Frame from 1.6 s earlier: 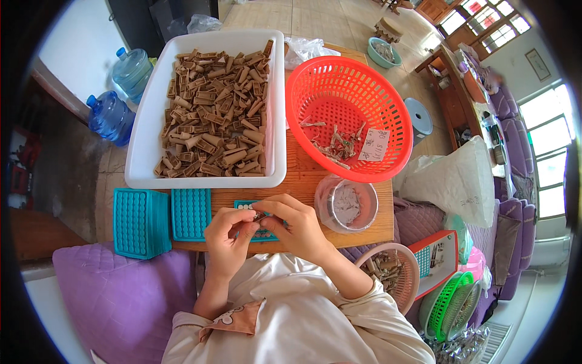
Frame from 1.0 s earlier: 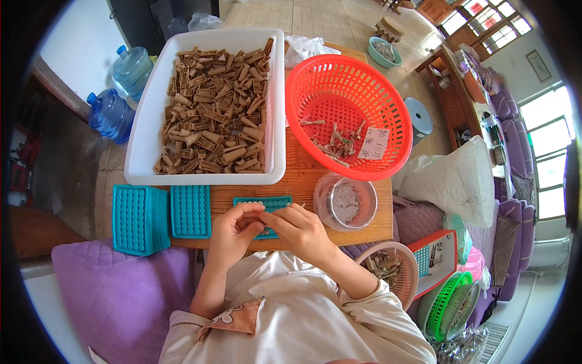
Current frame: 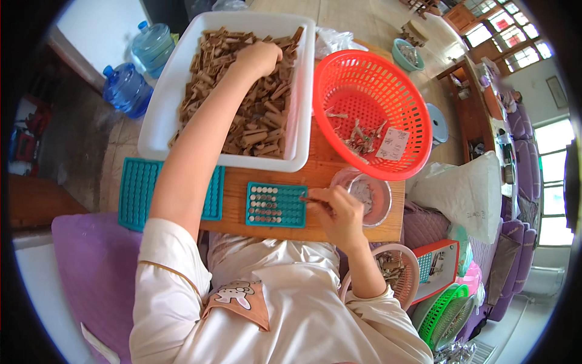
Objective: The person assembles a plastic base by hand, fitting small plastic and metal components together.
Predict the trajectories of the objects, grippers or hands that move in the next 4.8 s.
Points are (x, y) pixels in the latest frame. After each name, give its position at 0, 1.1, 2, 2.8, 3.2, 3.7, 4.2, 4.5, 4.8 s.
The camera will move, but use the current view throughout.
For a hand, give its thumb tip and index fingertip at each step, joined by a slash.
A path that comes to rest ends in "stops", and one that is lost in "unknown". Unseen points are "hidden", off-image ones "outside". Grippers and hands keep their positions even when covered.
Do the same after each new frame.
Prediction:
brown plastic half shell: hidden hidden (291, 158) (305, 176) (294, 174) (288, 170) (302, 188) (267, 193) (241, 205)
small LED light module: (306, 199) (305, 206) (349, 166) (308, 181) (294, 173) (286, 167) (303, 191) (267, 192) (241, 203)
left hand: (272, 60)/(278, 58) (270, 61)/(279, 59) (286, 142)/(308, 140) (306, 188)/(308, 158) (290, 173)/(297, 156) (277, 163)/(283, 151) (300, 196)/(299, 178) (269, 198)/(268, 177) (240, 205)/(239, 189)
right hand: (313, 203)/(316, 194) (310, 211)/(312, 201) (351, 174)/(357, 171) (313, 187)/(316, 182) (309, 188)/(313, 176) (303, 190)/(307, 165) (299, 195)/(302, 173) (293, 204)/(293, 186) (286, 212)/(284, 199)

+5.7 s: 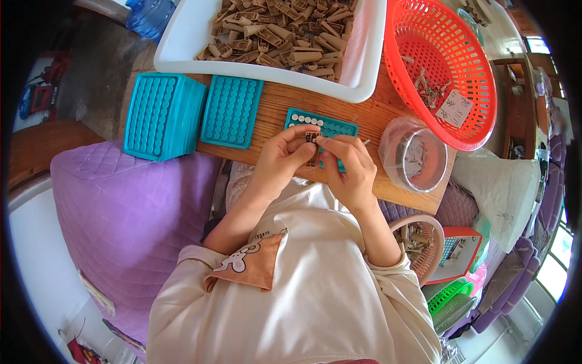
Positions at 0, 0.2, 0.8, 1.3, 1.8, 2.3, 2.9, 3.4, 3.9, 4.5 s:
brown plastic half shell: (312, 148) (312, 144) (295, 143) (296, 147) (308, 152) (292, 153) (296, 158) (309, 154) (321, 149) (319, 179)
small LED light module: (312, 140) (312, 138) (295, 137) (297, 140) (309, 145) (303, 147) (298, 151) (310, 148) (321, 150) hidden
left hand: (315, 148)/(318, 130) (312, 141)/(316, 124) (294, 136)/(299, 124) (296, 139)/(303, 129) (307, 148)/(314, 133) (291, 147)/(299, 136) (298, 152)/(307, 143) (310, 153)/(316, 136) (321, 157)/(325, 139) (320, 186)/(328, 172)
right hand: (329, 153)/(328, 141) (328, 157)/(325, 146) (329, 124)/(327, 113) (329, 127)/(324, 115) (320, 144)/(327, 129) (326, 143)/(329, 133) (334, 133)/(339, 123) (327, 149)/(334, 137) (332, 153)/(337, 148) (328, 179)/(324, 149)

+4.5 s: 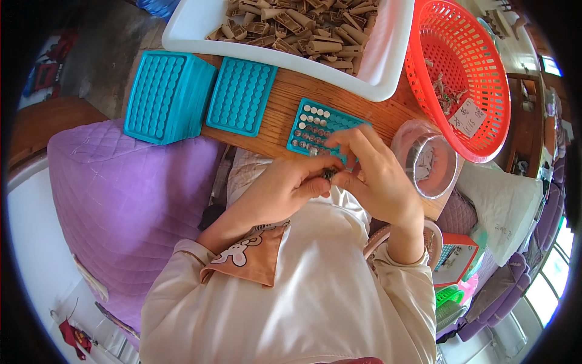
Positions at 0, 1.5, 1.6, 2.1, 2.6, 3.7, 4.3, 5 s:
brown plastic half shell: (329, 176) (298, 142) (302, 134) (313, 115) (325, 123) (278, 119) (326, 142) (346, 152)
brown plastic half shell cover: hidden (374, 37) (391, 76) (350, 115) (339, 124) (277, 113) (329, 140) (350, 151)
left hand: (329, 183)/(338, 169) (305, 154)/(314, 131) (305, 136)/(314, 115) (304, 117)/(308, 86) (328, 140)/(328, 102) (248, 103)/(298, 92) (315, 136)/(330, 116) (335, 132)/(356, 138)
right hand: (338, 177)/(338, 146) (392, 36)/(398, 25) (405, 81)/(410, 67) (349, 134)/(358, 116) (333, 147)/(344, 129) (417, 161)/(419, 155) (434, 161)/(433, 157) (386, 137)/(388, 136)

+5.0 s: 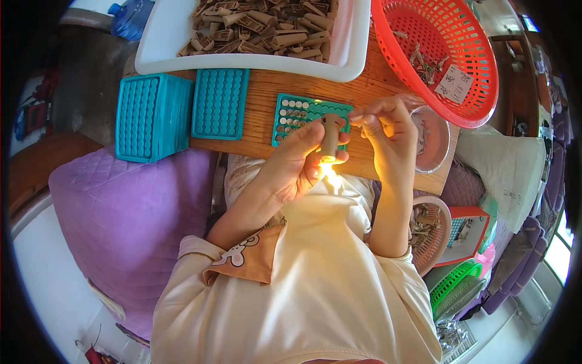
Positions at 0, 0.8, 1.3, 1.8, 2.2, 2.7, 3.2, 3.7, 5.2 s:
brown plastic half shell: (327, 138) (327, 149) (334, 159) hidden hidden hidden hidden hidden hidden
brown plastic half shell cover: (331, 136) (330, 148) (337, 158) hidden hidden hidden hidden hidden hidden
brown plastic half shell: hidden hidden hidden hidden hidden outside (362, 83) (327, 138) (311, 121)
small LED light module: hidden hidden hidden hidden hidden (473, 55) (422, 81) (375, 138) (349, 132)
small plastic pull tab: (356, 118) (339, 132) hidden hidden hidden hidden hidden hidden hidden
left hand: (312, 120)/(337, 123) (326, 137)/(337, 129) (335, 149)/(348, 144) (345, 133)/(357, 98) (250, 21)/(256, 7) outside (376, 94)/(381, 87) (379, 152)/(371, 121) (346, 145)/(345, 123)
right hand: (365, 115)/(368, 115) (342, 140)/(347, 137) (352, 155)/(355, 145) (439, 258)/(442, 232) (460, 98)/(456, 85) (472, 54)/(463, 42) (442, 93)/(429, 76) (378, 150)/(396, 117) (359, 139)/(363, 124)

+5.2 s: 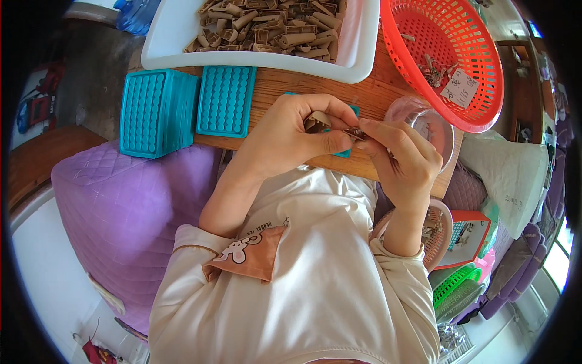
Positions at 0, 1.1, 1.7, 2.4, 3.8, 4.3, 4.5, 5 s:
brown plastic half shell: (318, 121) (322, 117) (326, 104) (315, 105) (290, 129) (282, 132) (289, 137) (292, 140)
small LED light module: (356, 134) (336, 127) (330, 111) (315, 101) (289, 126) (282, 128) (289, 133) (293, 132)
left hand: (352, 146)/(352, 124) (330, 138)/(322, 93) (338, 124)/(339, 89) (307, 95)/(316, 75) (287, 124)/(290, 104) (280, 128)/(285, 111) (287, 134)/(290, 114) (293, 140)/(296, 120)
right hand: (365, 140)/(370, 126) (339, 140)/(349, 130) (344, 133)/(345, 127) (337, 131)/(343, 94) (325, 125)/(324, 115) (332, 123)/(331, 113) (328, 122)/(328, 113) (303, 142)/(302, 127)

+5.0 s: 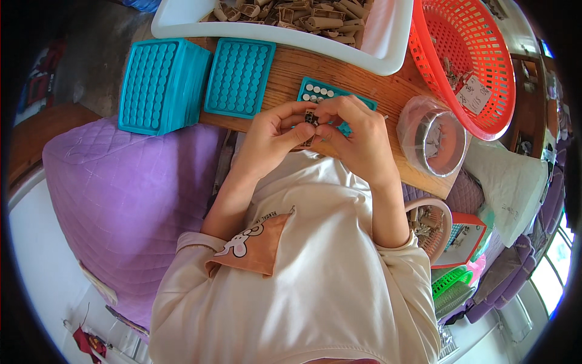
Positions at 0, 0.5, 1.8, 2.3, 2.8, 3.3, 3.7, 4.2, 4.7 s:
brown plastic half shell: (309, 126) (313, 134) (316, 133) (319, 124) (304, 131) (322, 133) (329, 131) (334, 172) (298, 138)
small LED light module: (311, 118) (316, 126) (316, 127) (319, 124) (306, 123) (322, 132) (329, 130) (334, 172) (298, 137)
left hand: (311, 127)/(314, 105) (315, 131)/(322, 114) (318, 140)/(320, 114) (319, 132)/(326, 115) (305, 124)/(315, 113) (323, 140)/(328, 121) (330, 138)/(335, 122) (333, 178)/(341, 163) (302, 145)/(310, 131)
right hand: (322, 129)/(323, 113) (329, 129)/(329, 116) (328, 129)/(337, 127) (333, 132)/(332, 127) (339, 134)/(338, 124) (335, 135)/(340, 132) (339, 138)/(348, 139) (346, 171)/(332, 136) outside

